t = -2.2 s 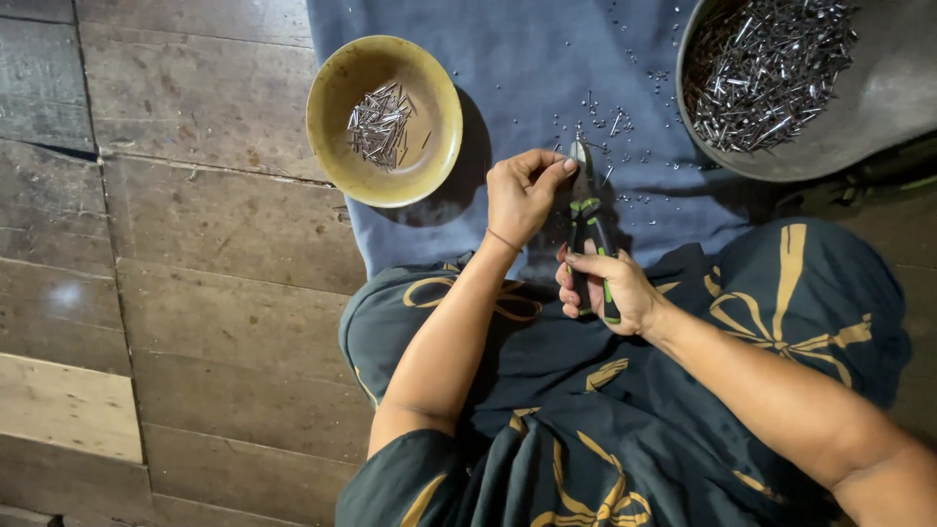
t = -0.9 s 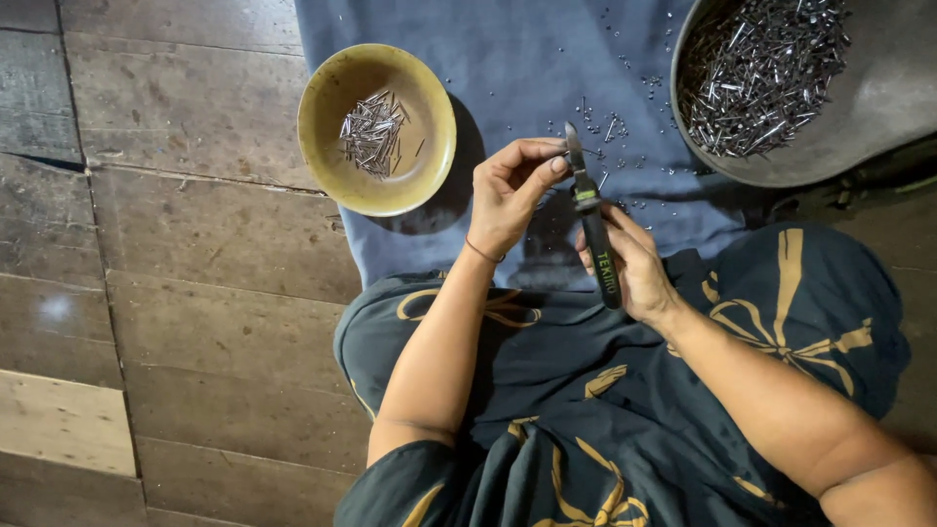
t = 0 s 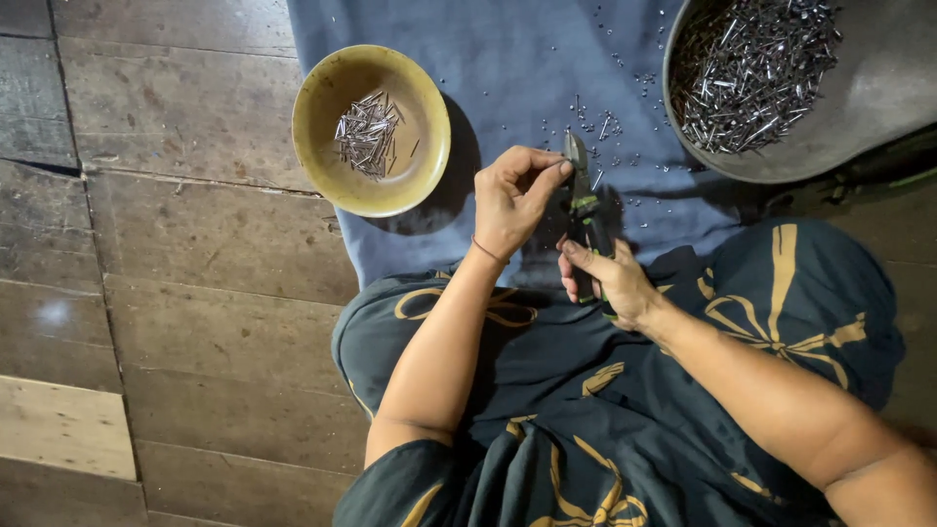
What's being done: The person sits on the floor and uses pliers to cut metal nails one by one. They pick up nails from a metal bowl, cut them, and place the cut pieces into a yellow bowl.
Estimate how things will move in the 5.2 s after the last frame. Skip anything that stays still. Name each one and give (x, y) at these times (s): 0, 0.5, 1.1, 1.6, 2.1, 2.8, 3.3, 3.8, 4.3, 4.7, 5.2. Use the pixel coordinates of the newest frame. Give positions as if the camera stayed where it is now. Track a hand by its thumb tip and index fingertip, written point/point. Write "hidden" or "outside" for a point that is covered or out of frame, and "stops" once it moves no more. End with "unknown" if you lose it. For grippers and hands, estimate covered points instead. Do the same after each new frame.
black and green cutting pliers: (586, 217) (605, 201) (601, 202) (606, 199) (611, 194) (607, 195) (589, 204) (590, 205) (586, 208) (590, 207) (570, 224)
small metal nail: hidden hidden hidden (527, 147) (546, 153) (530, 165) (521, 149) (525, 150) (526, 151) (531, 157) (529, 150)
left hand: (566, 164)/(559, 160) (471, 125)/(468, 122) (534, 175)/(532, 175) (529, 154)/(527, 137) (551, 161)/(556, 116) (531, 173)/(525, 165) (519, 154)/(516, 138) (526, 162)/(525, 138) (524, 153)/(513, 122) (528, 157)/(501, 103) (522, 153)/(511, 142)
right hand: (563, 238)/(557, 249) (581, 226)/(579, 229) (578, 223)/(580, 222) (581, 220)/(582, 221) (625, 192)/(589, 211) (619, 196)/(586, 210) (598, 216)/(587, 208) (595, 206)/(587, 206) (595, 213)/(588, 208) (594, 210)/(588, 205) (583, 233)/(578, 219)

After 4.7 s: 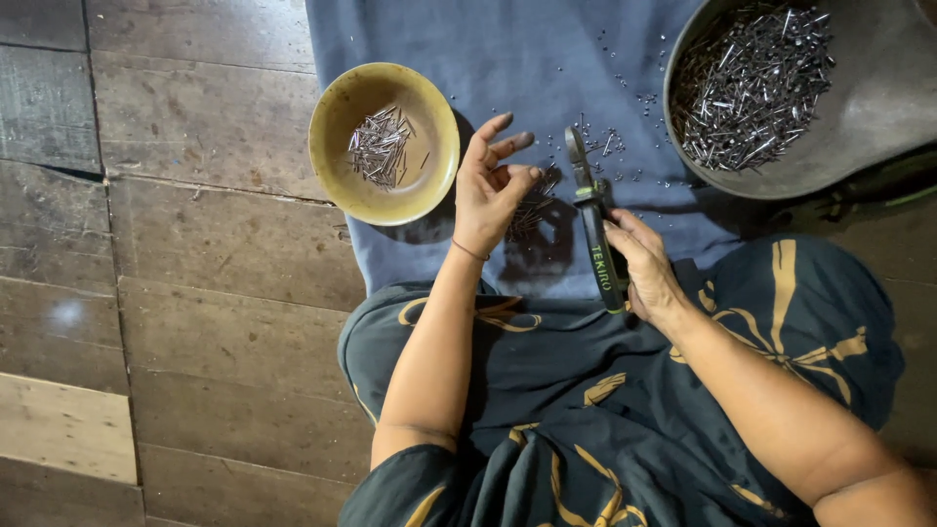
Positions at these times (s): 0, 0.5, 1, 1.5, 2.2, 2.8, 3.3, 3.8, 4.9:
black and green cutting pliers: (593, 220) (574, 236) (575, 238) (587, 231) (583, 237) (587, 237) (584, 252) (602, 298) (583, 285)
small metal nail: (537, 171) (535, 164) (542, 180) (557, 174) (558, 179) (561, 183) (561, 192) (567, 233) (554, 234)
left hand: (534, 171)/(509, 119) (528, 167)/(518, 156) (541, 184)/(528, 177) (559, 179)/(552, 165) (558, 182)/(554, 179) (558, 185)/(557, 180) (559, 192)/(560, 190) (562, 234)/(563, 228) (550, 236)/(546, 229)
right hand: (598, 223)/(591, 219) (586, 245)/(582, 232) (588, 240)/(573, 234) (596, 235)/(579, 245) (600, 230)/(560, 239) (574, 245)/(565, 260) (558, 280)/(565, 291) (601, 313)/(591, 324) (610, 275)/(560, 292)

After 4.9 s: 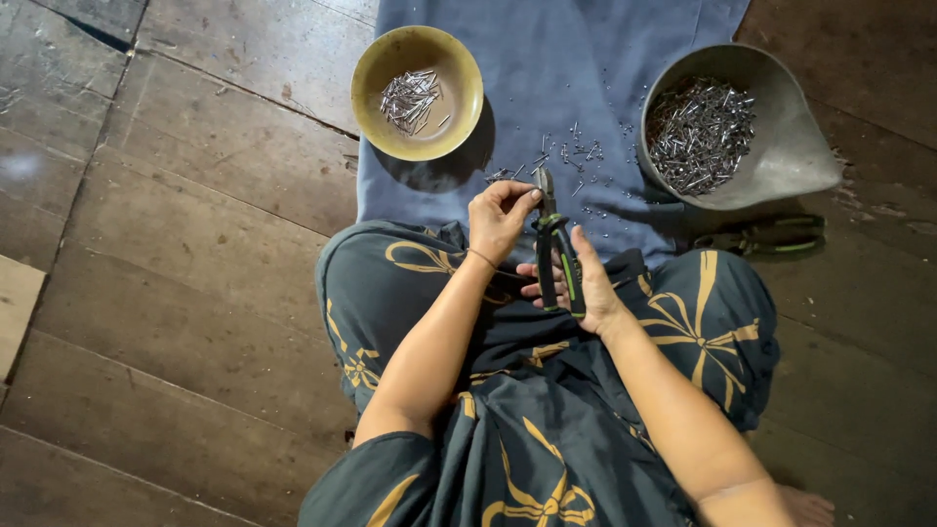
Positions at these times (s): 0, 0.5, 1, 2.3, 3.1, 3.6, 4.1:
black and green cutting pliers: (553, 240) (554, 247) (560, 246) (581, 223) (568, 224) (547, 239) (555, 231)
left hand: (537, 191)/(534, 187) (540, 193)/(539, 190) (535, 188)/(535, 186) (511, 189)/(516, 178) (515, 178)/(514, 166) (521, 176)/(520, 173) (534, 177)/(531, 173)
right hand: (579, 228)/(531, 249) (530, 261)/(529, 276) (532, 261)/(536, 271) (556, 239)/(561, 246) (573, 241)/(558, 235) (555, 245)/(549, 238) (578, 222)/(530, 240)

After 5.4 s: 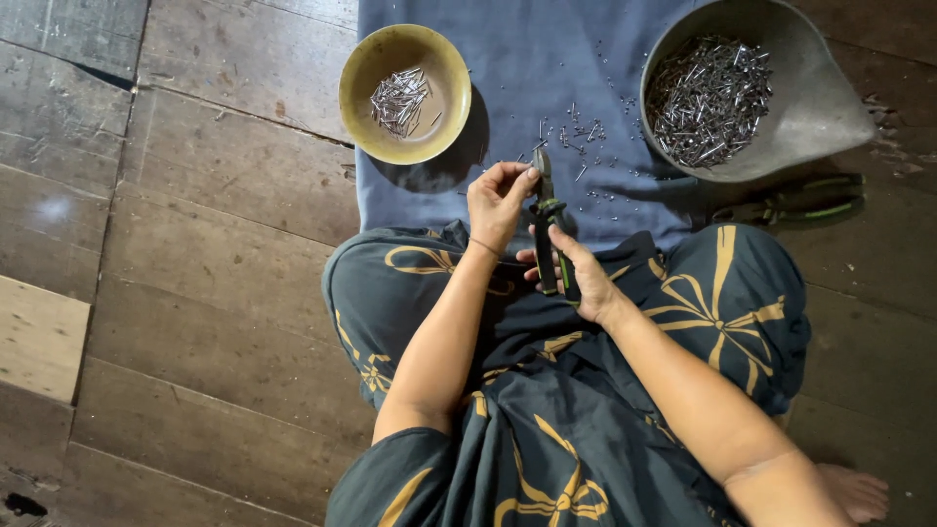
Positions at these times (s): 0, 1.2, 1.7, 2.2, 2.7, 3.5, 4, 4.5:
black and green cutting pliers: (552, 225) (572, 220) (587, 210) (583, 206) (564, 217) (557, 221) stops
small metal nail: (537, 170) (447, 132) hidden hidden hidden hidden hidden hidden
left hand: (535, 169)/(532, 167) (455, 131)/(448, 126) (529, 187)/(526, 190) (524, 179)/(529, 161) (508, 161)/(505, 156) (532, 175)/(519, 158) (533, 166)/(530, 161) (538, 168)/(532, 168)
right hand: (553, 226)/(529, 229) (549, 234)/(547, 245) (558, 228)/(564, 239) (607, 198)/(555, 223) (573, 221)/(556, 220) (573, 212)/(536, 235) (586, 209)/(530, 228) (560, 221)/(526, 236)

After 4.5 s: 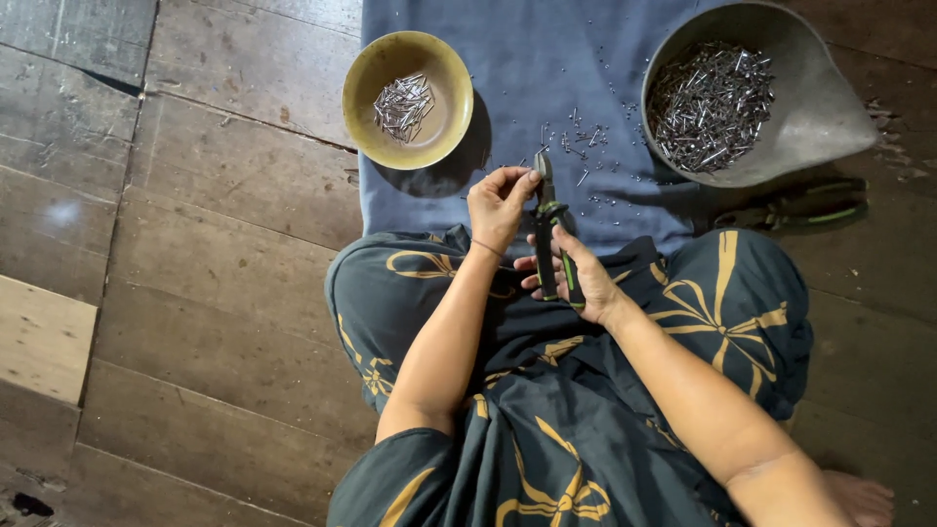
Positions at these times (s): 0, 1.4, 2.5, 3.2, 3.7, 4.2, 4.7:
black and green cutting pliers: (553, 228) (557, 243) (575, 216) (554, 225) stops
left hand: (538, 173)/(532, 173) (542, 182)/(540, 184) (526, 188)/(524, 191) (516, 176)/(520, 170) (514, 173)/(521, 168) (525, 175)/(525, 171) (527, 171)/(525, 167)
right hand: (560, 225)/(527, 240) (537, 267)/(536, 272) (558, 228)/(559, 245) (556, 237)/(560, 222) (567, 221)/(543, 236) (563, 232)/(540, 235) (570, 221)/(539, 242)

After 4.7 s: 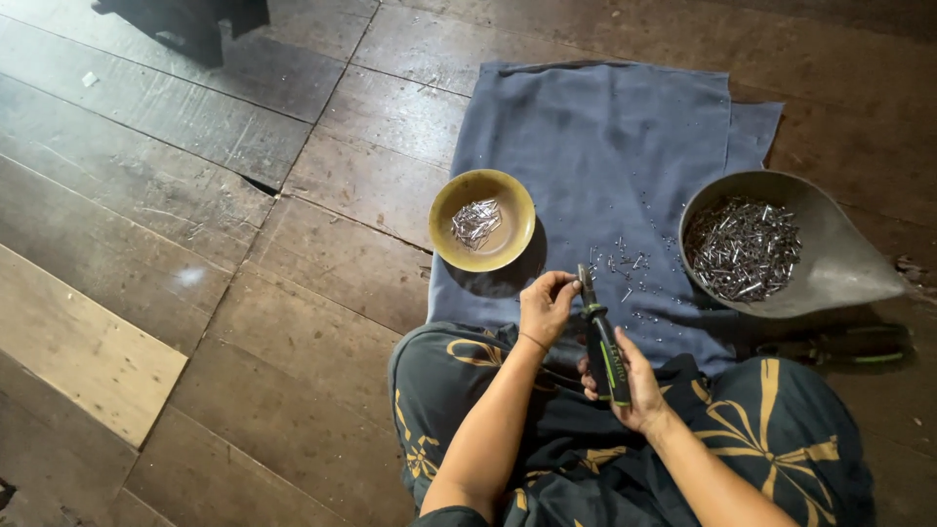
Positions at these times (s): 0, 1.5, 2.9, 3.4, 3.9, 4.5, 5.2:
black and green cutting pliers: (600, 334) (588, 328) (597, 336) (594, 343) (597, 346) (624, 340) (881, 478)
left hand: (576, 283)/(575, 280) (576, 282)/(574, 278) (587, 290)/(581, 288) (590, 290)/(586, 292) (587, 293)/(584, 295) (537, 311)/(535, 305) (552, 405)/(541, 380)
right hand: (614, 330)/(584, 346) (589, 352)/(601, 323) (617, 326)/(568, 339) (581, 347)/(572, 371) (578, 357)/(574, 369) (603, 342)/(597, 353) (892, 442)/(854, 440)

